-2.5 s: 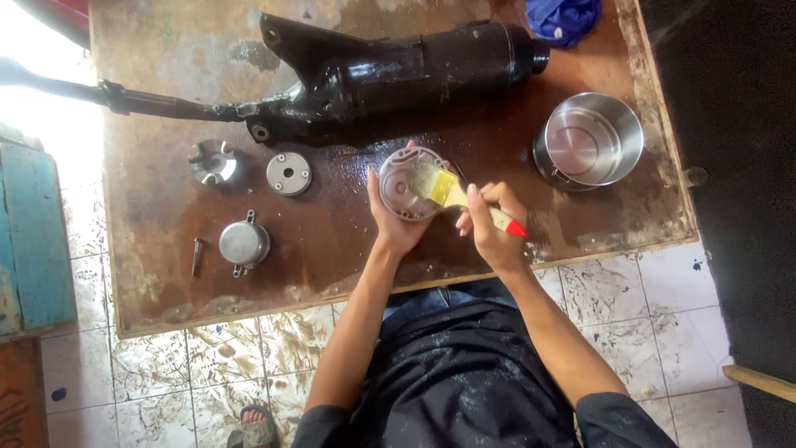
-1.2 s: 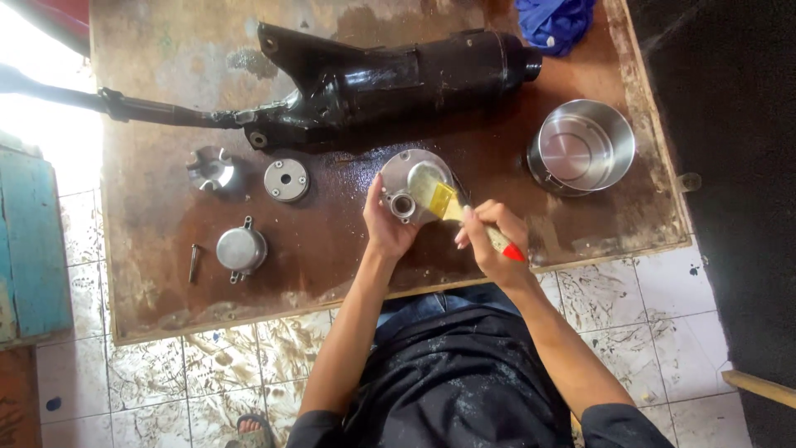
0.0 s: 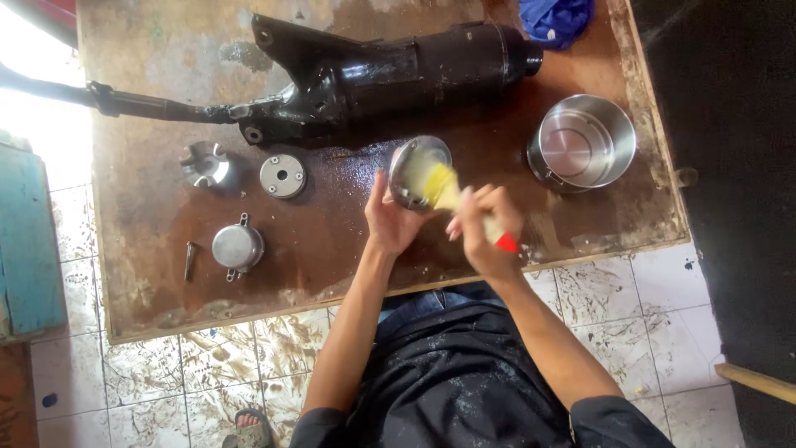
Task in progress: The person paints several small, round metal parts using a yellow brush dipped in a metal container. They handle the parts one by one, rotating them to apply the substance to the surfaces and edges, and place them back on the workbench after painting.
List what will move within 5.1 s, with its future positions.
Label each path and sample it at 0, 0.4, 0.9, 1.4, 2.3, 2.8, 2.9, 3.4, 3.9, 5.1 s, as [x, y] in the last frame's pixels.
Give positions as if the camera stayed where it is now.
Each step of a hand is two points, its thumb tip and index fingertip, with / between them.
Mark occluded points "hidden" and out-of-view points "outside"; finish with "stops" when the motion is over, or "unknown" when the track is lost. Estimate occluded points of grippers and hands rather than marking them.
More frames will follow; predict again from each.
round silver gear cover with offset hole: [420, 174] [421, 187] [423, 188] [417, 190] [422, 185] stops
yellow paintbrush with red-tipped handle: [460, 203] [486, 188] [459, 205] [449, 206] [469, 187] [469, 192] [450, 204] [475, 184] [537, 192] [461, 214]
left hand: [375, 171]/[422, 162] [369, 172]/[405, 148] [386, 176]/[418, 147] [377, 176]/[414, 146] [384, 171]/[404, 146] [377, 171]/[407, 151] [379, 167]/[407, 159] [387, 174]/[406, 142] stops
right hand: [479, 191]/[477, 205] [483, 189]/[484, 199] [450, 208]/[452, 220] [439, 212]/[442, 221] [480, 182]/[481, 191] [470, 191]/[469, 205] [458, 194]/[462, 207] [483, 179]/[486, 192] [543, 179]/[544, 196] [469, 201]/[471, 210]

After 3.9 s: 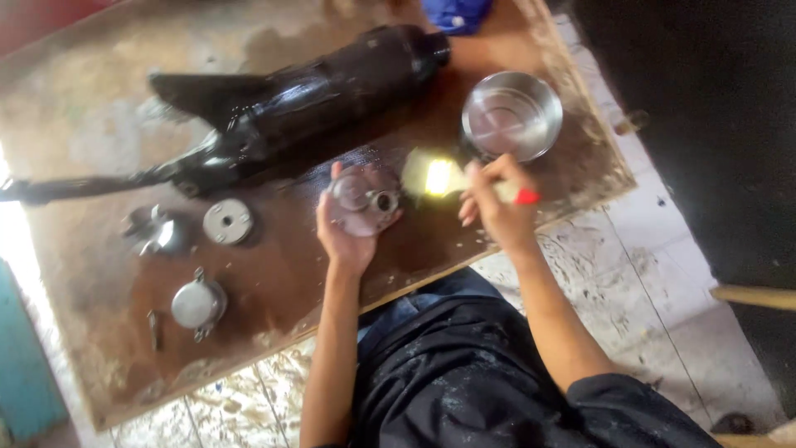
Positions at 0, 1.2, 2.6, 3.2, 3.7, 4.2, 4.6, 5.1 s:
yellow paintbrush with red-tipped handle: [469, 182] [405, 219] [392, 204] [396, 183] [392, 205] [394, 227] [385, 218] [392, 199]
left hand: [321, 192]/[338, 162] [326, 191]/[342, 163] [324, 193]/[342, 163] [328, 190]/[358, 168] [318, 194]/[336, 164] stops
right hand: [471, 168]/[477, 183] [408, 205]/[414, 212] [385, 194]/[394, 204] [386, 187]/[395, 198] [382, 200]/[392, 210] [386, 214]/[393, 224] [385, 219]/[395, 229] [389, 208]/[395, 219]

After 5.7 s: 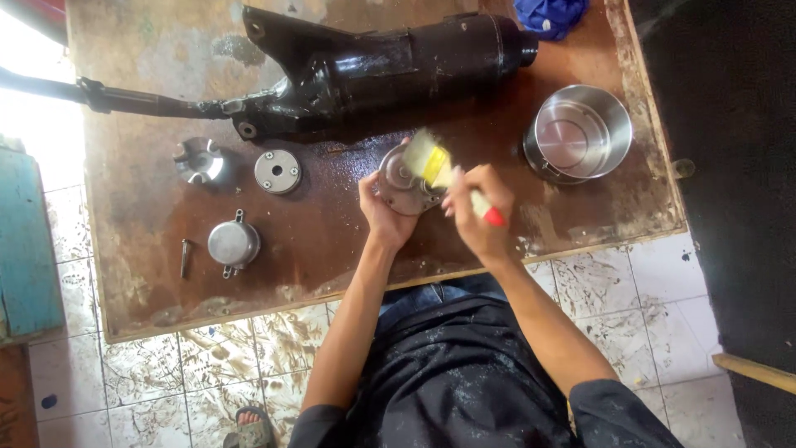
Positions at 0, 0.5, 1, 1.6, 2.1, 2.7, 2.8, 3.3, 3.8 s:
round silver gear cover with offset hole: [410, 179] [413, 180] [420, 167] [416, 175] [413, 181] [409, 184] [412, 185] [415, 179] [413, 176]
yellow paintbrush with red-tipped handle: [455, 179] [450, 192] [436, 209] [446, 210] [440, 207] [440, 205] [464, 174] [464, 182] [446, 193]
left hand: [375, 170]/[404, 142] [376, 169]/[396, 140] [374, 163]/[401, 146] [362, 164]/[433, 150] [376, 170]/[410, 138] [370, 170]/[399, 138] stops
right hand: [450, 183]/[454, 197] [442, 189]/[448, 201] [436, 197]/[443, 210] [453, 191]/[458, 205] [448, 197]/[452, 207] [440, 193]/[446, 205] [454, 177]/[458, 189] [459, 176]/[463, 192] [447, 178]/[453, 191]

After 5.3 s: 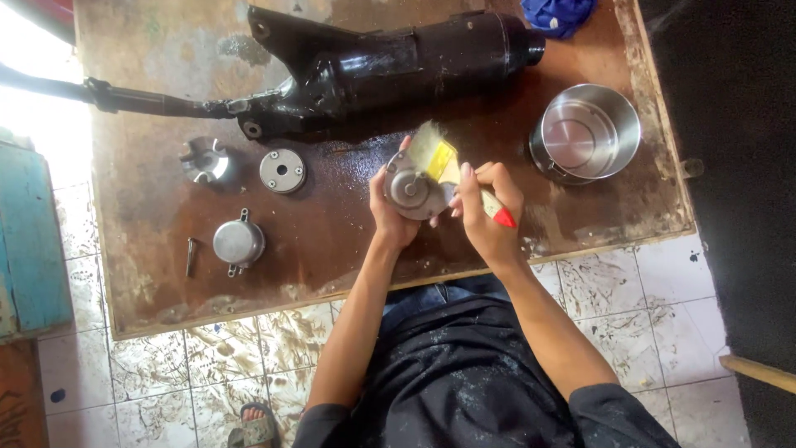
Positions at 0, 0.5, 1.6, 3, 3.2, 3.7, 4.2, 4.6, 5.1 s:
yellow paintbrush with red-tipped handle: [463, 177] [450, 199] [453, 209] [456, 197] [442, 217] [455, 199] [654, 148] [630, 133] [538, 159]
right hand: [452, 185]/[457, 196] [446, 189]/[452, 203] [447, 197]/[453, 211] [448, 200]/[451, 213] [442, 207]/[450, 220] [461, 189]/[463, 201] [667, 126]/[665, 149] [629, 116]/[631, 133] [562, 149]/[558, 164]

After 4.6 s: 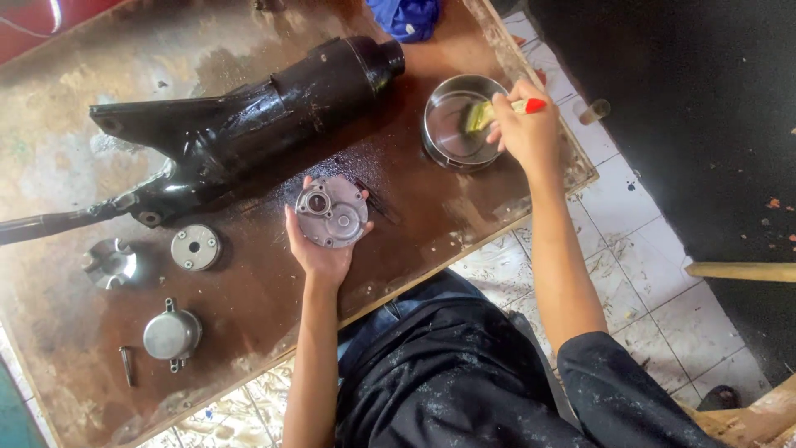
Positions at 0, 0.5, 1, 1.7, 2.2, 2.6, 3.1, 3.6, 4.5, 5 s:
round silver gear cover with offset hole: [332, 212] [331, 211] [327, 210] [314, 214] [318, 217] [324, 217] [322, 219] [324, 219] [317, 217] [326, 213]
yellow paintbrush with red-tipped handle: [501, 109] [418, 164] [353, 227] [367, 250] [365, 241] [379, 202] [382, 231] [385, 245] [374, 236] [351, 249]
left hand: [284, 209]/[309, 175] [285, 207]/[308, 173] [286, 215]/[300, 179] [273, 220]/[286, 181] [273, 221]/[291, 181] [275, 217]/[299, 178] [260, 225]/[303, 178] [264, 222]/[309, 180] [273, 220]/[294, 180] [277, 218]/[304, 177]
right hand: [494, 94]/[502, 110] [433, 149]/[438, 162] [356, 227]/[363, 238] [364, 247]/[372, 258] [367, 225]/[376, 238] [376, 203]/[386, 215] [373, 221]/[386, 230] [379, 229]/[392, 241] [368, 241]/[375, 251] [349, 263]/[358, 264]

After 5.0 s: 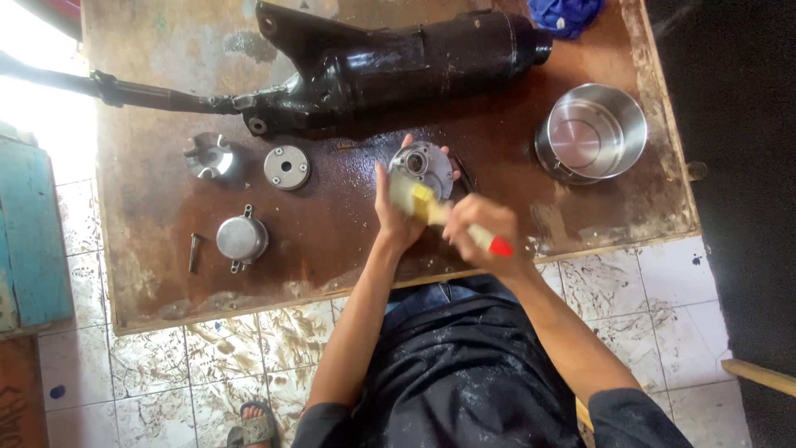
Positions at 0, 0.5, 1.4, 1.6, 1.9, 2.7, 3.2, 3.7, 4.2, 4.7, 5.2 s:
yellow paintbrush with red-tipped handle: [445, 215] [437, 225] [480, 189] [470, 198] [493, 188] [495, 186] [485, 199] [476, 200] [476, 202] [465, 204] [464, 204]
left hand: [375, 164]/[411, 134] [377, 162]/[405, 132] [392, 171]/[420, 144] [391, 170]/[417, 142] [391, 173]/[413, 144] [403, 191]/[425, 188] [403, 192]/[429, 188] [404, 188]/[426, 183] [402, 182]/[428, 171] [383, 169]/[410, 143] [379, 167]/[413, 152]
right hand: [438, 228]/[447, 232] [437, 227]/[444, 235] [477, 191]/[476, 203] [463, 207]/[466, 217] [494, 186]/[494, 197] [505, 181]/[508, 198] [491, 190]/[496, 207] [479, 194]/[483, 210] [483, 194]/[491, 209] [467, 203]/[472, 216] [471, 199]/[477, 210]

